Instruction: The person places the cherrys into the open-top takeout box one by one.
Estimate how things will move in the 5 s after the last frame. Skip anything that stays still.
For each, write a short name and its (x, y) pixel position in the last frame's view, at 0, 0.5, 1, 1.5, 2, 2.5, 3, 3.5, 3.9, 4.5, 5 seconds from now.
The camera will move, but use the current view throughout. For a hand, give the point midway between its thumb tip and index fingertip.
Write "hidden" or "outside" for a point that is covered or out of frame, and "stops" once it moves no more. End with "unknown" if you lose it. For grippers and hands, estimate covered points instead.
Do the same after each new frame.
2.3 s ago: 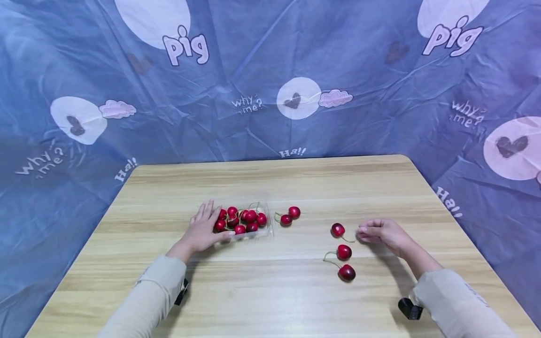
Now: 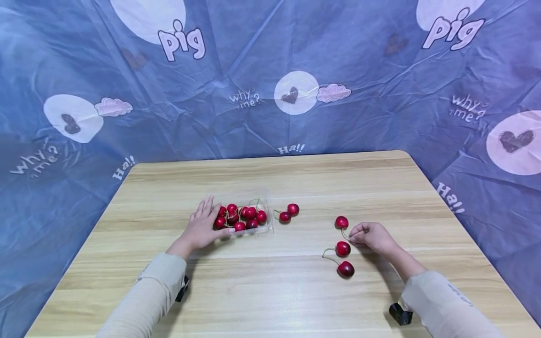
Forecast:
single red cherry with stem: (341, 223) (337, 215) (323, 209) (307, 203) (289, 199) (269, 198) (259, 196) (251, 193) (252, 198) (254, 200) (257, 201)
right hand: (358, 239) (356, 230) (343, 226) (325, 219) (305, 214) (285, 212) (274, 207) (265, 203) (263, 203) (262, 202) (270, 198)

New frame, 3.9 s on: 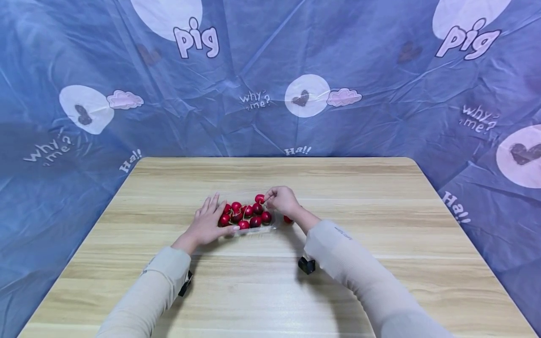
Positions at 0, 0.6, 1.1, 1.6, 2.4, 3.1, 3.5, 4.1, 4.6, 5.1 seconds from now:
right hand: (271, 205) (270, 204) (278, 200) (294, 204) (319, 218) (329, 233) (333, 242) (339, 250) (344, 252) (346, 256)

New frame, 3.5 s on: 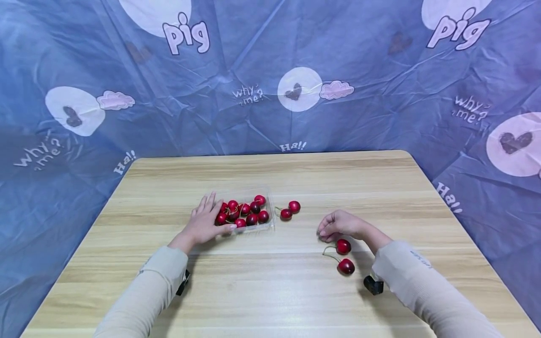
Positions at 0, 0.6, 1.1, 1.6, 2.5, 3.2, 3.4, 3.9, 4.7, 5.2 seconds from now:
pair of red cherries with joined stems: (344, 256) (347, 258) (350, 260) (350, 260) (330, 249) (306, 236) (298, 232) (282, 220) (260, 211) (254, 216)
right hand: (327, 236) (333, 244) (338, 246) (339, 249) (331, 234) (311, 220) (304, 216) (289, 202) (268, 195) (259, 201)

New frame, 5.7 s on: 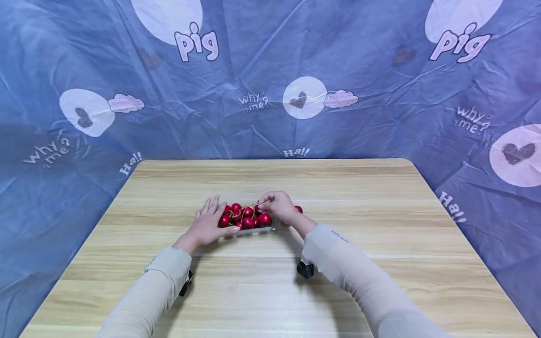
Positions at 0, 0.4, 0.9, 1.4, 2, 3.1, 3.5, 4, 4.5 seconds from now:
pair of red cherries with joined stems: (298, 210) (298, 210) (298, 210) (298, 210) (298, 210) (299, 221) (296, 222) (297, 221) (303, 217)
right hand: (263, 207) (263, 207) (271, 199) (284, 193) (287, 197) (291, 212) (292, 211) (295, 207) (298, 200)

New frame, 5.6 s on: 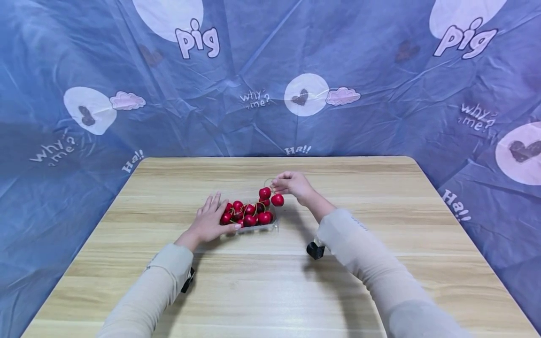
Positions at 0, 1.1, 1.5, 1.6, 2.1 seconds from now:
pair of red cherries with joined stems: (271, 197) (253, 200) (256, 202) (256, 202) hidden
right hand: (277, 183) (261, 186) (264, 189) (264, 190) unknown

